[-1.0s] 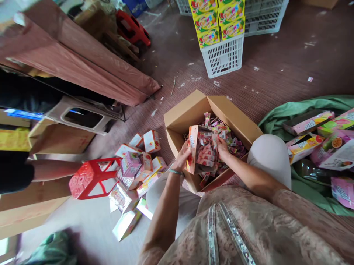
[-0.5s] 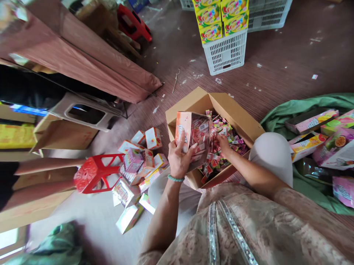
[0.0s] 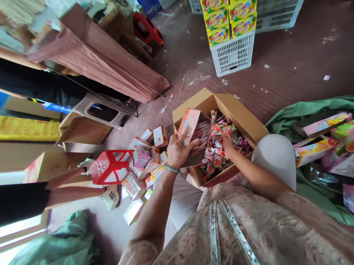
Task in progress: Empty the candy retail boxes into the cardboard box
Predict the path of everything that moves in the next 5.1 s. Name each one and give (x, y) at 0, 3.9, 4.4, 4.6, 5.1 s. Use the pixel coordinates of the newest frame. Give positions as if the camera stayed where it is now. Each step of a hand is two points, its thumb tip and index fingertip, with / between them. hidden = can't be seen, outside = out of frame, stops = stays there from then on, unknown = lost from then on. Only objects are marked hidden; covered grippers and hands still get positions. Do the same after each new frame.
green, pink and white candy box: (148, 194) (144, 198) (151, 195) (130, 197) (173, 173)
left hand: (194, 139)/(184, 127) (160, 190)/(157, 196) (162, 191)/(162, 195) (146, 191)/(146, 193) (185, 181)/(180, 167)

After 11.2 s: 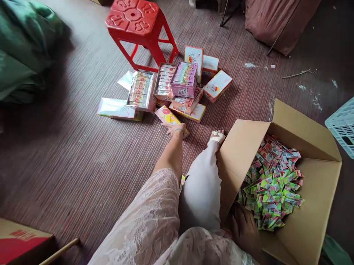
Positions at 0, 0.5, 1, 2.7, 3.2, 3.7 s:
pink and yellow grapefruit candy box: (170, 120) (168, 127) outside (299, 209) (284, 198) hidden
left hand: (185, 127)/(176, 128) (171, 140)/(160, 134) outside/(268, 231) unknown
right hand: (233, 220)/(232, 205) (235, 217)/(234, 209) outside (345, 228)/(325, 217) unknown

